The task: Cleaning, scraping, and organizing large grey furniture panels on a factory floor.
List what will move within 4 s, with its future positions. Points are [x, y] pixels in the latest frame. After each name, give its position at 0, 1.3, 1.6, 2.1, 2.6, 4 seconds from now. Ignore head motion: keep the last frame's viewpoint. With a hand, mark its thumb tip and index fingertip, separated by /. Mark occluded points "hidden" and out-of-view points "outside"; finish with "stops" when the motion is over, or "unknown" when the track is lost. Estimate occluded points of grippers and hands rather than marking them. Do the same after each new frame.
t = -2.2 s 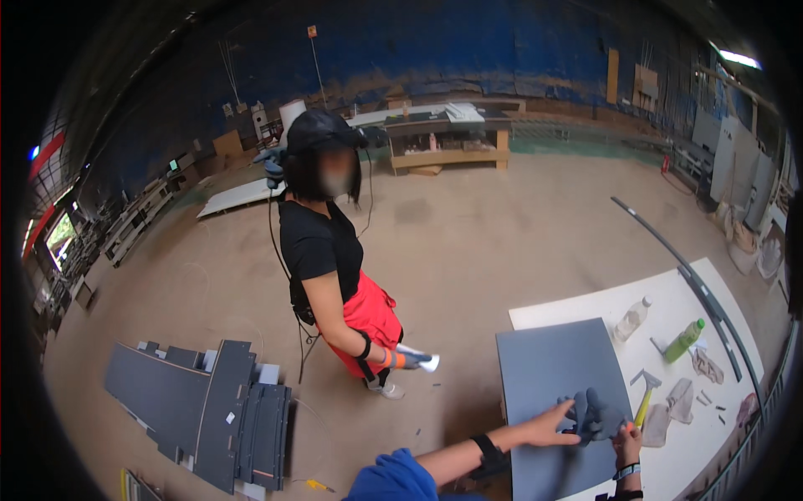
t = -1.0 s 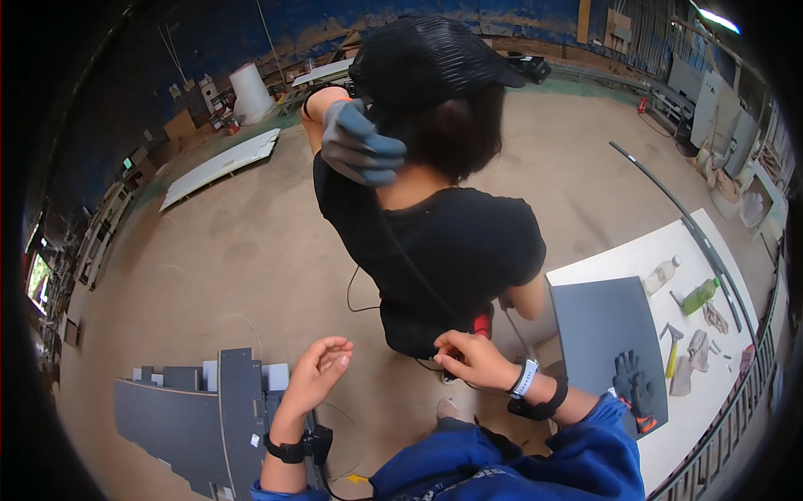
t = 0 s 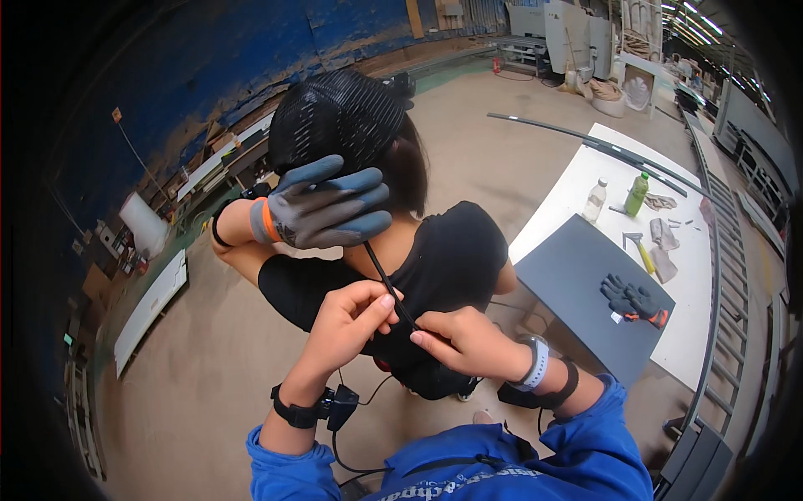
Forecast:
black cable with yellow clip: [361, 403] [353, 405] [360, 396] [368, 405] [325, 387] [358, 406]
left hand: [389, 298]/[398, 295] [328, 359]/[316, 358] [342, 346]/[338, 341] [347, 330]/[335, 320] [301, 348]/[301, 351] [314, 347]/[338, 367]
right hand: [417, 337]/[429, 339] [502, 366]/[505, 372] [467, 411]/[469, 413] [382, 309]/[393, 277] [370, 295]/[378, 285] [371, 435]/[371, 438]

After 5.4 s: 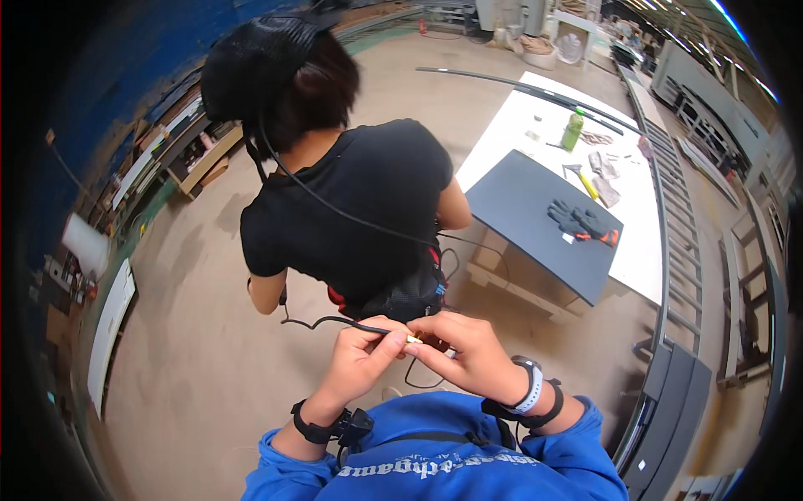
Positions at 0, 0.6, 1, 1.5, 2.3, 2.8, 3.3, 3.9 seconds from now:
black cable with yellow clip: [409, 338] [319, 352] [383, 345] [332, 284] [235, 335] [249, 326] [344, 348] [394, 335]
left hand: [400, 337]/[412, 337] [221, 322]/[233, 321] [241, 334]/[259, 326] [205, 258]/[231, 293] [198, 325]/[210, 300] [200, 333]/[209, 333] [257, 333]/[275, 360] [332, 331]/[327, 347]
right hand: [411, 350]/[413, 327] [321, 354]/[326, 345] [397, 362]/[401, 345] [310, 301]/[318, 276] [238, 343]/[241, 329] [250, 334]/[253, 322] [350, 359]/[350, 344] [403, 347]/[404, 332]

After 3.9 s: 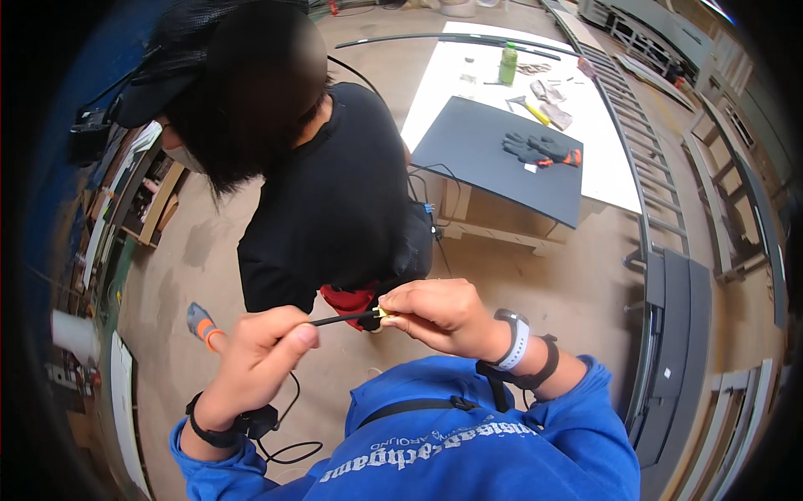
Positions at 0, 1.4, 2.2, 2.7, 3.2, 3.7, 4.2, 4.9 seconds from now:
black cable with yellow clip: [376, 313] [358, 295] [325, 299] [281, 269] [272, 268] [269, 279] [262, 285] [260, 284]
left hand: [309, 330]/[311, 349] [301, 324]/[312, 323] [277, 272]/[277, 259] [265, 269]/[269, 260] [256, 283]/[258, 267] [259, 297]/[257, 283] [257, 304]/[248, 287] [149, 308]/[145, 302]
right hand: [390, 323]/[387, 306] [366, 303]/[368, 285] [330, 307]/[334, 291] [299, 276]/[296, 267] [288, 271]/[286, 262] [285, 279]/[283, 274] [279, 283]/[274, 274] [280, 278]/[262, 274]

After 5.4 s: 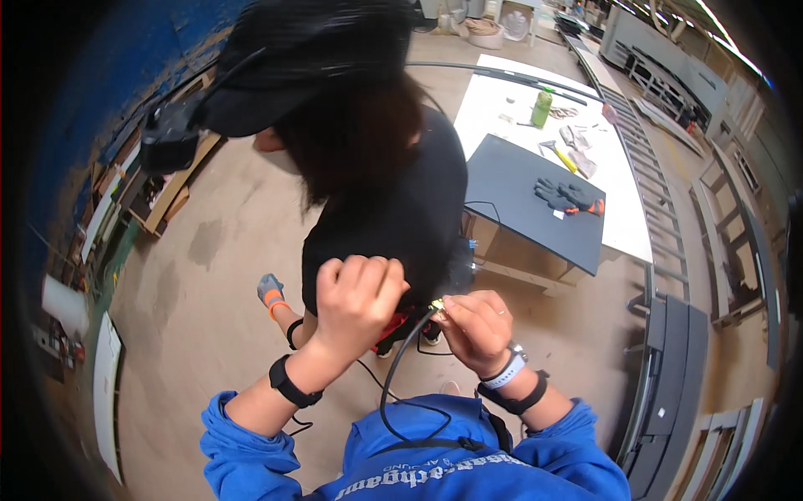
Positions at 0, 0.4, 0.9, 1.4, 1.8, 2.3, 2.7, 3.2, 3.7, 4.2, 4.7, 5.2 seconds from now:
black cable with yellow clip: [435, 307] [475, 294] [428, 300] [365, 291] [331, 298] [306, 309] [307, 300] [317, 301] [332, 321] [382, 293] stops
left hand: [396, 284]/[394, 268] [402, 300]/[402, 301] [373, 308]/[378, 304] [347, 313]/[358, 301] [341, 328]/[345, 313] [328, 335]/[327, 324] [310, 308]/[307, 305] [308, 309]/[310, 303] [313, 322]/[315, 319] [295, 309]/[293, 307] [471, 368]/[471, 361] [505, 329]/[505, 321]
right hand: [438, 313]/[448, 306] [421, 309]/[438, 302] [393, 315]/[403, 306] [396, 309]/[394, 297] [383, 310]/[370, 301] [360, 318]/[345, 305] [349, 300]/[340, 286] [329, 302]/[323, 319] [330, 323]/[330, 347] [489, 322]/[485, 332] [460, 354]/[463, 351] [555, 312]/[555, 313]

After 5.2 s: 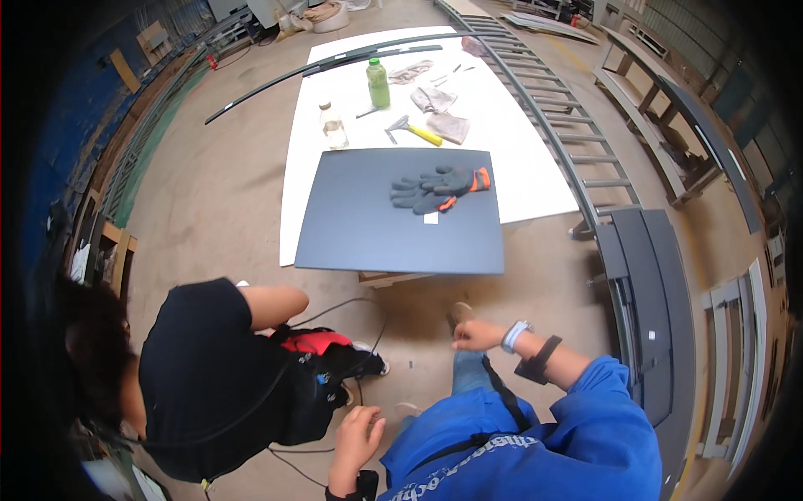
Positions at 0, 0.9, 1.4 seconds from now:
grey work glove with orange cuff: [452, 183] [442, 187] [379, 159]
left hand: [381, 421]/[377, 413] [412, 310]/[405, 313] [421, 183]/[405, 176]
right hand: [453, 348]/[458, 342] [469, 169]/[472, 166] [402, 177]/[398, 171]

